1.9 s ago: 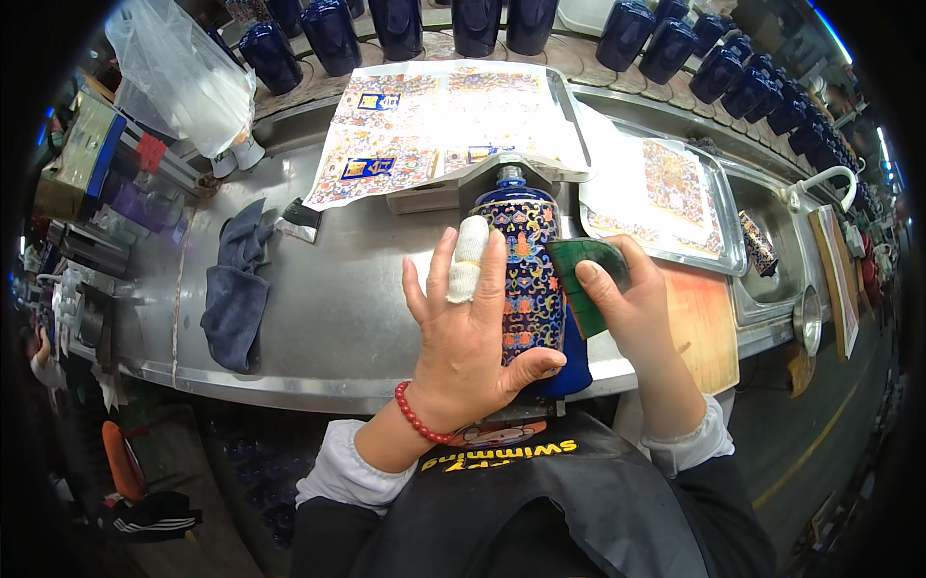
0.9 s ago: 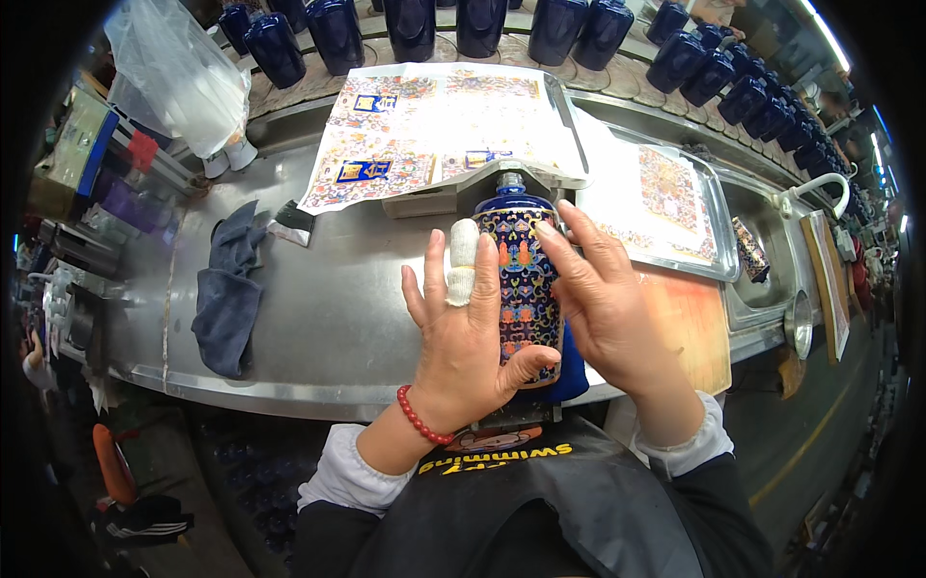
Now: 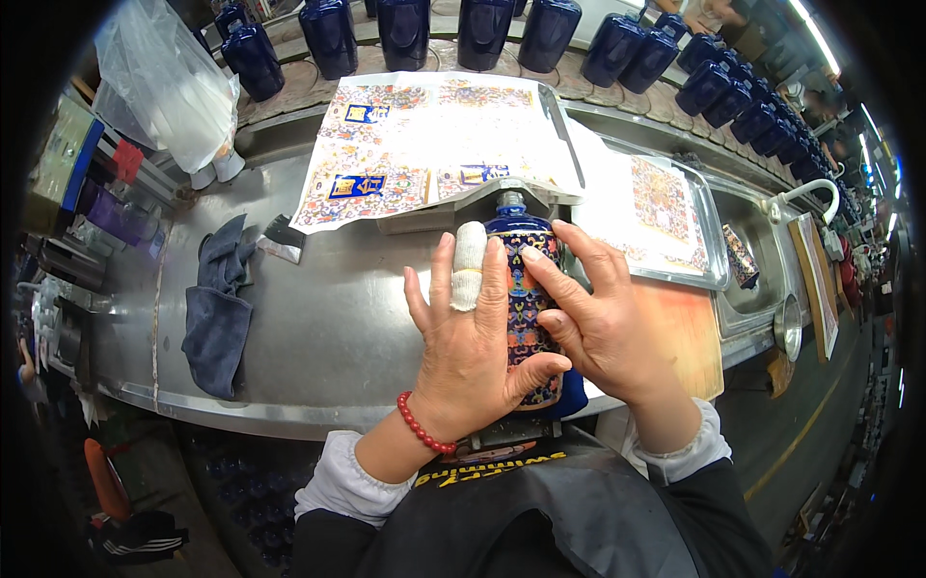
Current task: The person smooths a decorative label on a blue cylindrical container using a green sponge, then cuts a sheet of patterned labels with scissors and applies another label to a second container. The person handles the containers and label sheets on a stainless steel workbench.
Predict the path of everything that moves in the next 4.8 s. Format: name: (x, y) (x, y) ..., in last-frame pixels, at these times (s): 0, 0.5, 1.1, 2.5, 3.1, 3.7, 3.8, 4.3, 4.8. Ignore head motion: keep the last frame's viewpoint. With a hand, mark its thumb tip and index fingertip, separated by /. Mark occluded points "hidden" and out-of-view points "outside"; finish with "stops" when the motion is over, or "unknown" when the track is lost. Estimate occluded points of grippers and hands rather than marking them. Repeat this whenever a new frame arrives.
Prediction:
flat green smoothing sponge: (572, 266) (573, 254) (571, 256) (575, 289) (578, 276) (566, 294) (526, 342) (603, 302) (600, 310)
right hand: (540, 315)/(535, 252) (537, 299)/(534, 238) (534, 300)/(531, 235) (542, 337)/(532, 278) (563, 304)/(568, 257) (564, 313)/(557, 284) (554, 348)/(535, 344) (600, 309)/(604, 295) (602, 315)/(607, 301)

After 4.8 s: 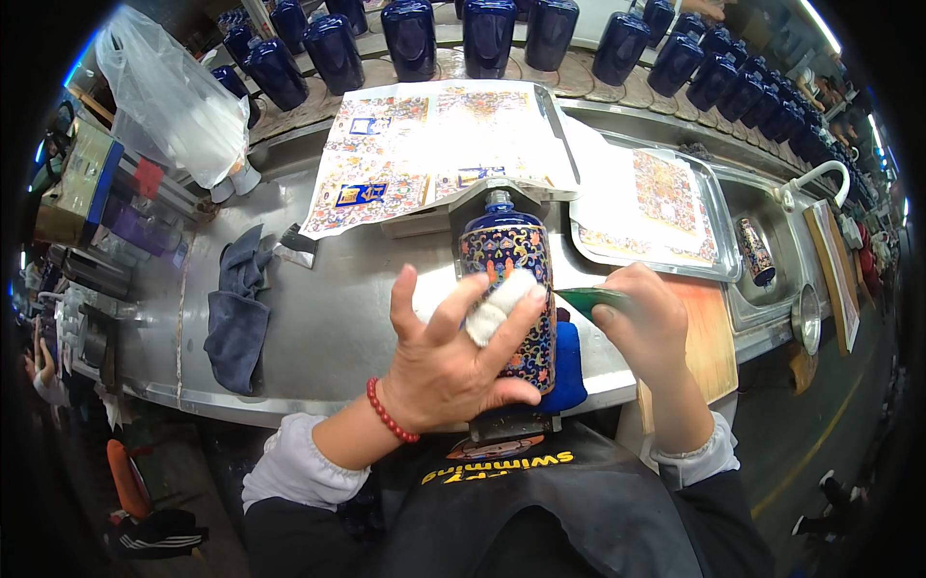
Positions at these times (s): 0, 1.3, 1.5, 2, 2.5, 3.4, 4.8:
blue bottle with ornate patterned label: (509, 299) (511, 313) (523, 309) (520, 312) (468, 278) (452, 271) (449, 269)
flat green smoothing sponge: (592, 302) (554, 298) (541, 312) (541, 326) (491, 364) (483, 320) (505, 294)
left hand: (553, 396)/(533, 293) (499, 334)/(487, 246) (498, 385)/(497, 295) (484, 422)/(462, 337) (467, 366)/(421, 285) (474, 364)/(409, 272) (495, 350)/(425, 240)
right hand: (594, 308)/(598, 293) (549, 312)/(556, 298) (537, 330)/(547, 310) (527, 348)/(538, 329) (495, 375)/(503, 360) (475, 332)/(473, 307) (506, 276)/(509, 270)

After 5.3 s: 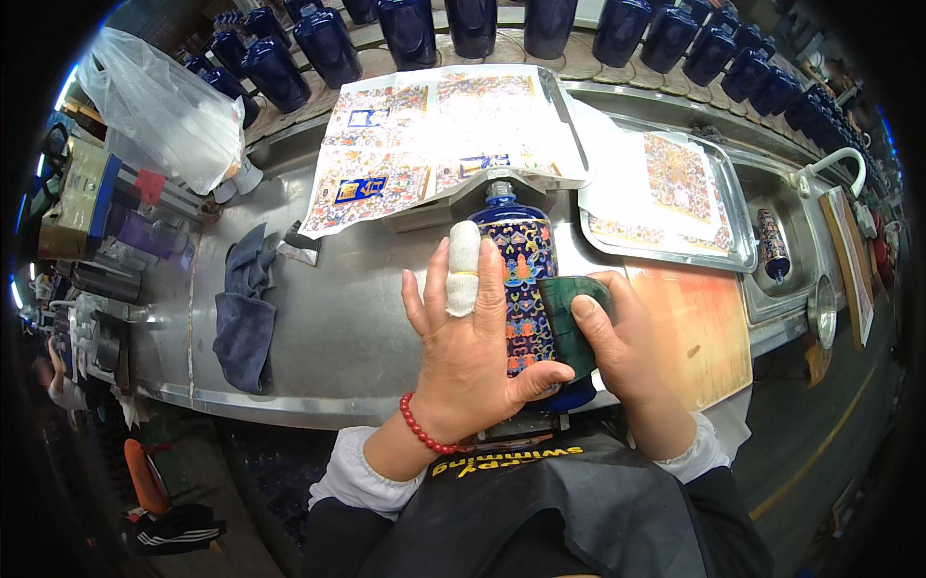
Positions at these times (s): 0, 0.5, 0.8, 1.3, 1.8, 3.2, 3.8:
flat green smoothing sponge: (573, 319) (573, 321) (575, 320) (576, 323) (548, 399) (601, 369) (572, 354)
left hand: (574, 381)/(481, 246) (582, 400)/(511, 244) (575, 377)/(493, 233) (574, 356)/(506, 225) (529, 403)/(462, 306) (520, 392)/(469, 303) (521, 384)/(458, 302)
right hand: (576, 300)/(572, 292) (577, 303)/(577, 294) (575, 301)/(575, 292) (580, 304)/(579, 296) (561, 400)/(542, 390) (599, 380)/(600, 366) (575, 372)/(571, 348)

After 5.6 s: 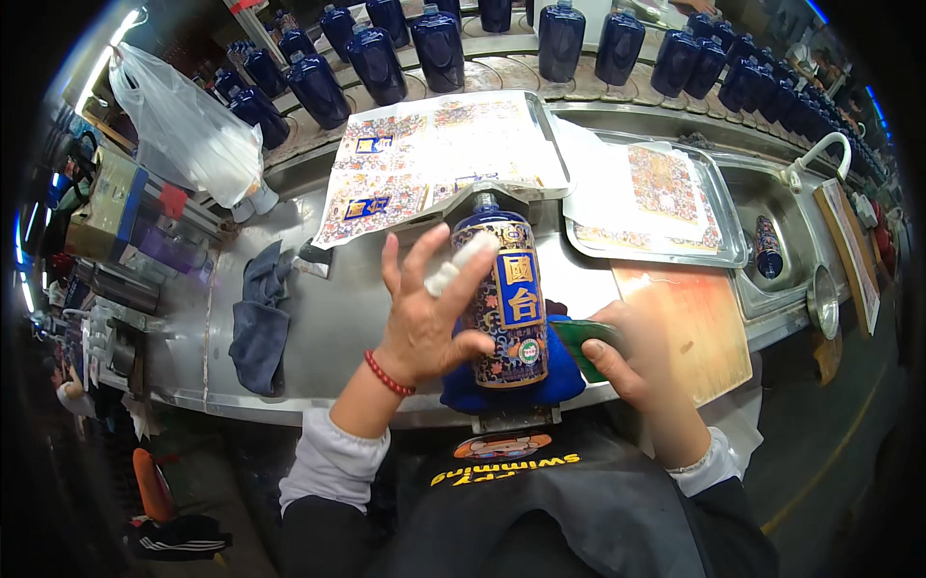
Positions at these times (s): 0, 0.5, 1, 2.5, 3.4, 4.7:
blue bottle with ornate patterned label: (502, 296) (504, 299) (499, 295) (314, 398) (307, 418) (315, 421)
flat green smoothing sponge: (584, 344) (583, 317) (557, 322) (432, 449) (428, 437) (439, 448)
left hand: (497, 349)/(482, 254) (482, 261)/(475, 213) (461, 186)/(492, 206) (191, 370)/(212, 351) (197, 410)/(215, 394) (208, 411)/(224, 399)
right hand: (588, 346)/(589, 326) (584, 331)/(580, 295) (532, 370)/(534, 318) (405, 399)/(375, 354) (398, 400)/(395, 413) (397, 417)/(394, 422)

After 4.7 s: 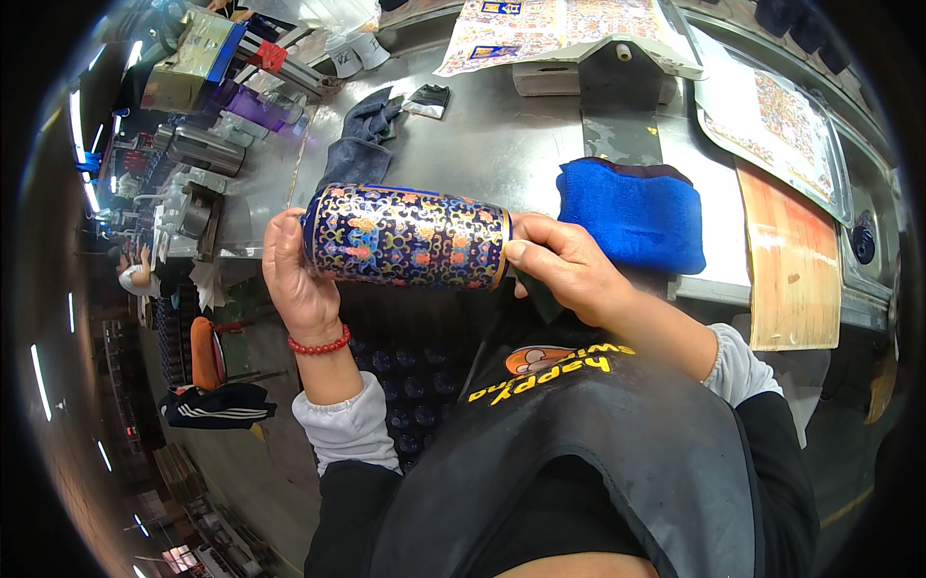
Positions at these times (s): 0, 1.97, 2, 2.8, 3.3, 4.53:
blue bottle with ornate patterned label: (405, 237) (411, 244) (412, 243) (392, 251) (266, 326) hidden
left hand: (280, 217)/(302, 209) (292, 221)/(309, 213) (293, 221)/(311, 213) (295, 249)/(302, 232) (222, 328)/(219, 327) (396, 337)/(391, 337)
right hand: (503, 243)/(494, 258) (507, 269)/(509, 275) (508, 269)/(512, 275) (507, 273)/(507, 274) (428, 268)/(381, 271) (421, 270)/(383, 246)

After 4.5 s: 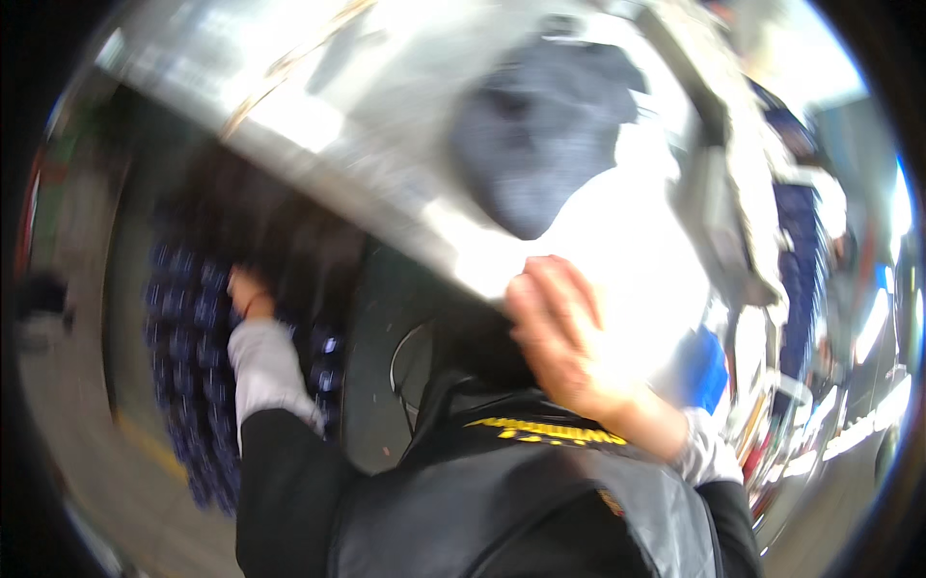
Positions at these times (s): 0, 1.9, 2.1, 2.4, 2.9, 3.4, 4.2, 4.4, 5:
sheet of patterned labels: hidden (747, 443) (741, 437) (741, 436) (744, 439) (764, 451) (741, 544) (750, 523) (787, 390)
left hand: (259, 272)/(251, 268) (682, 432)/(684, 410) (679, 432)/(682, 410) (663, 419)/(674, 394) (680, 433)/(688, 411) (673, 427)/(681, 403) (692, 433)/(692, 415) (705, 438)/(702, 423) (884, 365)/(856, 385)
right hand: (535, 337)/(515, 279) (718, 491)/(714, 493) (712, 489)/(705, 491) (712, 486)/(706, 489) (723, 486)/(720, 484) (751, 502)/(751, 498) (727, 547)/(732, 541) (737, 527)/(739, 521) unknown

